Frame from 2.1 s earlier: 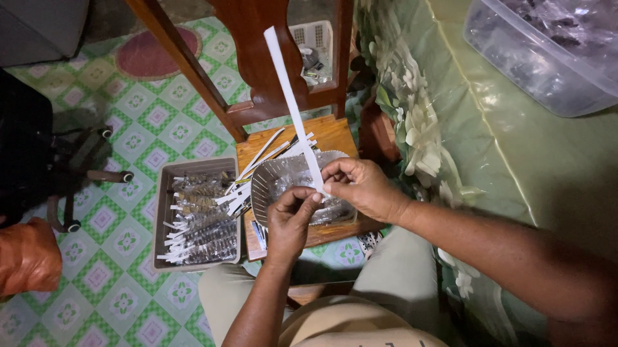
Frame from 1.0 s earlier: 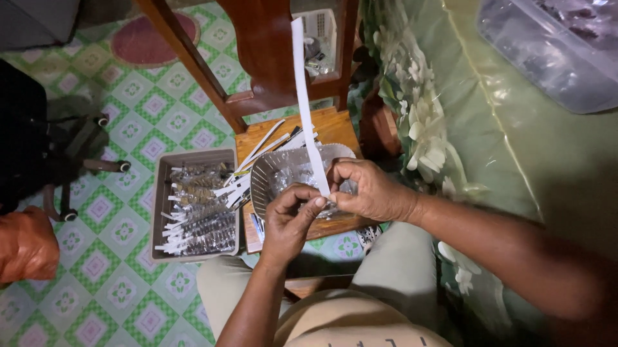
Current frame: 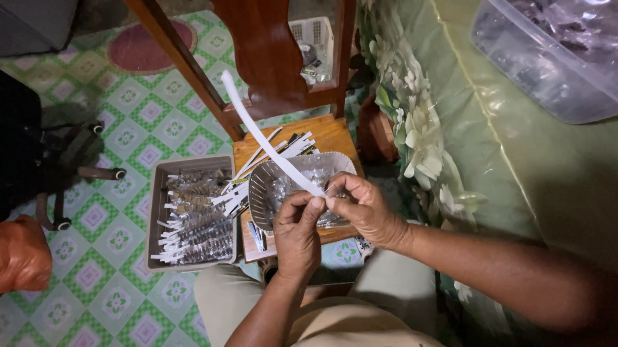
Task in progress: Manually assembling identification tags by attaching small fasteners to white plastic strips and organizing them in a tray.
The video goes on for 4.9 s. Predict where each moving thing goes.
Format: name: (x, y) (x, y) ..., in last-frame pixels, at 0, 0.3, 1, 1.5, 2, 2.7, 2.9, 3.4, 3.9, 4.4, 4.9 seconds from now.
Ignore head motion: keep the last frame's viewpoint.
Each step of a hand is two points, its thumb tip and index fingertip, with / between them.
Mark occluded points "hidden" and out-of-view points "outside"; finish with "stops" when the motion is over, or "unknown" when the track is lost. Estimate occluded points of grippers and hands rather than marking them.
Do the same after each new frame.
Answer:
long white strip: (264, 143) (267, 145) (285, 150) (280, 146) (273, 158) (254, 166) (250, 170) (246, 166) (234, 162) (239, 168) (233, 166)
small stapler: (256, 235) (256, 235) (254, 231) (233, 226) (265, 216) (284, 221) (289, 222) (294, 220) stops
small clear packet: (326, 207) (326, 210) (331, 206) (331, 204) (332, 211) (319, 217) (321, 219) (323, 220) (322, 221) (322, 222) (333, 214)
left hand: (317, 199)/(317, 196) (318, 201)/(317, 201) (267, 234)/(250, 232) (237, 232)/(236, 232) (269, 224)/(265, 202) (293, 230)/(289, 207) (297, 231)/(292, 208) (306, 228)/(300, 209) (310, 223)/(306, 210) stops
right hand: (326, 201)/(328, 194) (327, 202)/(329, 197) (328, 197)/(333, 193) (330, 196)/(333, 191) (328, 202)/(329, 199) (326, 212)/(327, 210) (325, 215)/(326, 214) (324, 216)/(325, 215) (327, 214)/(327, 213) (325, 214)/(324, 212) (318, 225)/(309, 197)

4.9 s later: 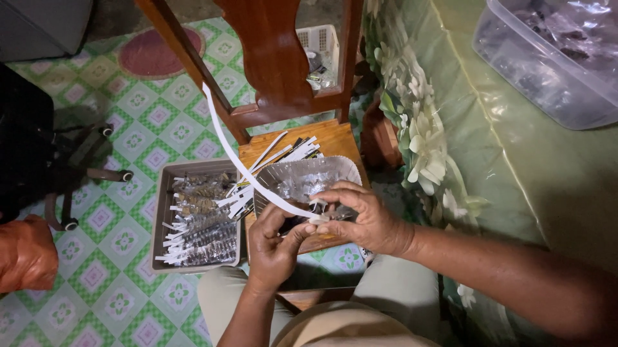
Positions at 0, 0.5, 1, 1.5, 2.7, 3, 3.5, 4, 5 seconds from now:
long white strip: (240, 167) (228, 167) (229, 166) (261, 175) (244, 150) (237, 160) (245, 166) (231, 188) (232, 182)
small clear packet: (337, 215) (334, 218) (330, 215) (328, 211) (322, 206) (323, 212) (323, 216) (325, 222) (324, 223)
left hand: (313, 223)/(309, 212) (311, 225)/(309, 215) (306, 222)/(305, 217) (311, 224)/(303, 204) (305, 217)/(291, 198) (306, 218)/(289, 201) (306, 222)/(290, 207) (312, 223)/(303, 211) (311, 224)/(302, 215)
right hand: (323, 225)/(314, 198) (320, 227)/(316, 204) (318, 227)/(310, 191) (329, 207)/(319, 190) (331, 202)/(330, 198) (329, 206)/(328, 202) (329, 211)/(327, 205) stops

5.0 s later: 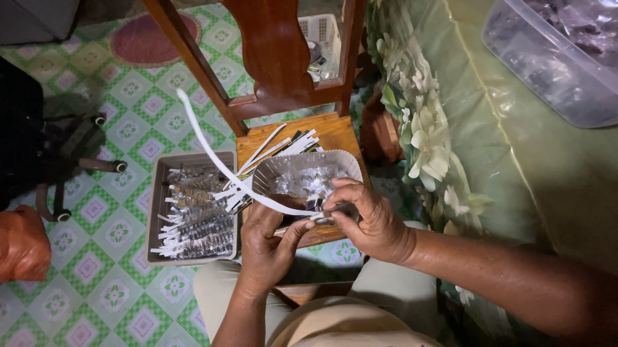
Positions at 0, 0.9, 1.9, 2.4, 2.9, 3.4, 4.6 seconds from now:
long white strip: (230, 175) (237, 165) (289, 163) (296, 158) (291, 147) (327, 139) (331, 110)
small stapler: (299, 211) (301, 214) (285, 203) (234, 218) (250, 222) (257, 228) (257, 228)
small clear packet: (325, 219) (335, 218) (326, 206) (329, 196) (332, 192) (345, 172) (350, 168)
left hand: (312, 221)/(302, 211) (312, 224)/(307, 210) (294, 216)/(287, 193) (241, 218)/(235, 222) (258, 224)/(250, 227) (247, 216)/(254, 229) (363, 320)/(385, 316)
right hand: (332, 211)/(331, 202) (321, 229)/(316, 203) (327, 207)/(324, 188) (332, 189)/(329, 179) (333, 185)/(331, 176) (348, 164)/(349, 159) (352, 165)/(354, 153)

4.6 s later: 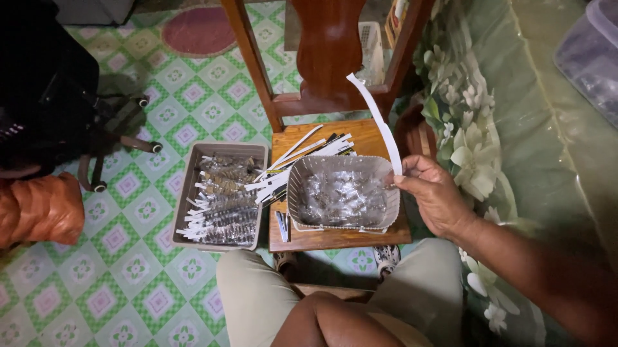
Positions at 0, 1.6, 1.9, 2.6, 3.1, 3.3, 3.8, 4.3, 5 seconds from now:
long white strip: (380, 120) (374, 132) (376, 129) (376, 126) (376, 127) (377, 125) (378, 124) (373, 127) (374, 142)
small clear packet: hidden hidden hidden hidden hidden hidden (335, 193) (339, 197) (342, 203)
right hand: (394, 179)/(397, 167) (391, 183)/(395, 171) (392, 181)/(395, 168) (392, 178)/(393, 165) (393, 177)/(392, 165) (394, 178)/(393, 165) (394, 175)/(395, 162) (392, 177)/(393, 163) (386, 180)/(376, 162)

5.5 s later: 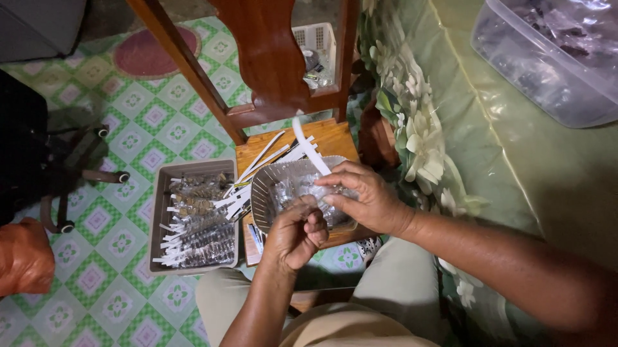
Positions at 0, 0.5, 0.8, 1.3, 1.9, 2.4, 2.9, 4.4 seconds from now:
long white strip: (309, 148) (323, 137) (325, 132) (323, 133) (322, 141) (292, 144) (294, 145) (281, 135)
small clear packet: (317, 197) (336, 183) (335, 183) (333, 183) (331, 177) (326, 187) (322, 191) (327, 193)
left hand: (311, 206)/(311, 201) (284, 203)/(266, 175) (311, 208)/(269, 169) (296, 204)/(274, 169) (295, 186)/(294, 190) (317, 185)/(316, 185) (308, 177)/(309, 177) (323, 184)/(320, 188)
right hand: (326, 197)/(316, 182) (332, 178)/(331, 175) (334, 177)/(335, 175) (332, 178)/(334, 177) (335, 178)/(326, 165) (338, 179)/(325, 162) (337, 189)/(319, 164) (329, 187)/(328, 178)

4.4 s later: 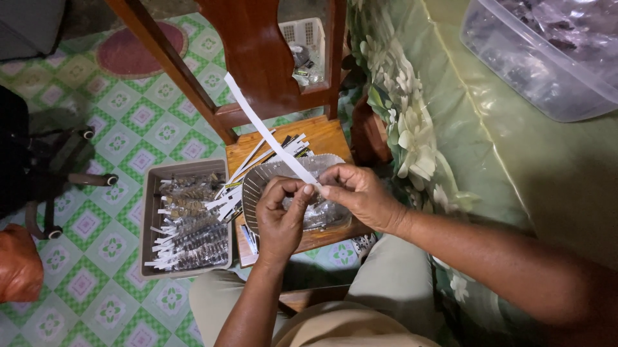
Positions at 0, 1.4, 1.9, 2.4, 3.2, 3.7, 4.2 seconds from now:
long white strip: (267, 136) (268, 147) (273, 146) (271, 143) (260, 145) (274, 148) (272, 147)
left hand: (312, 186)/(310, 190) (309, 189)/(307, 192) (310, 187)/(308, 191) (309, 189)/(308, 197) (311, 192)/(305, 203) (256, 187)/(258, 182) (256, 236)/(246, 238)

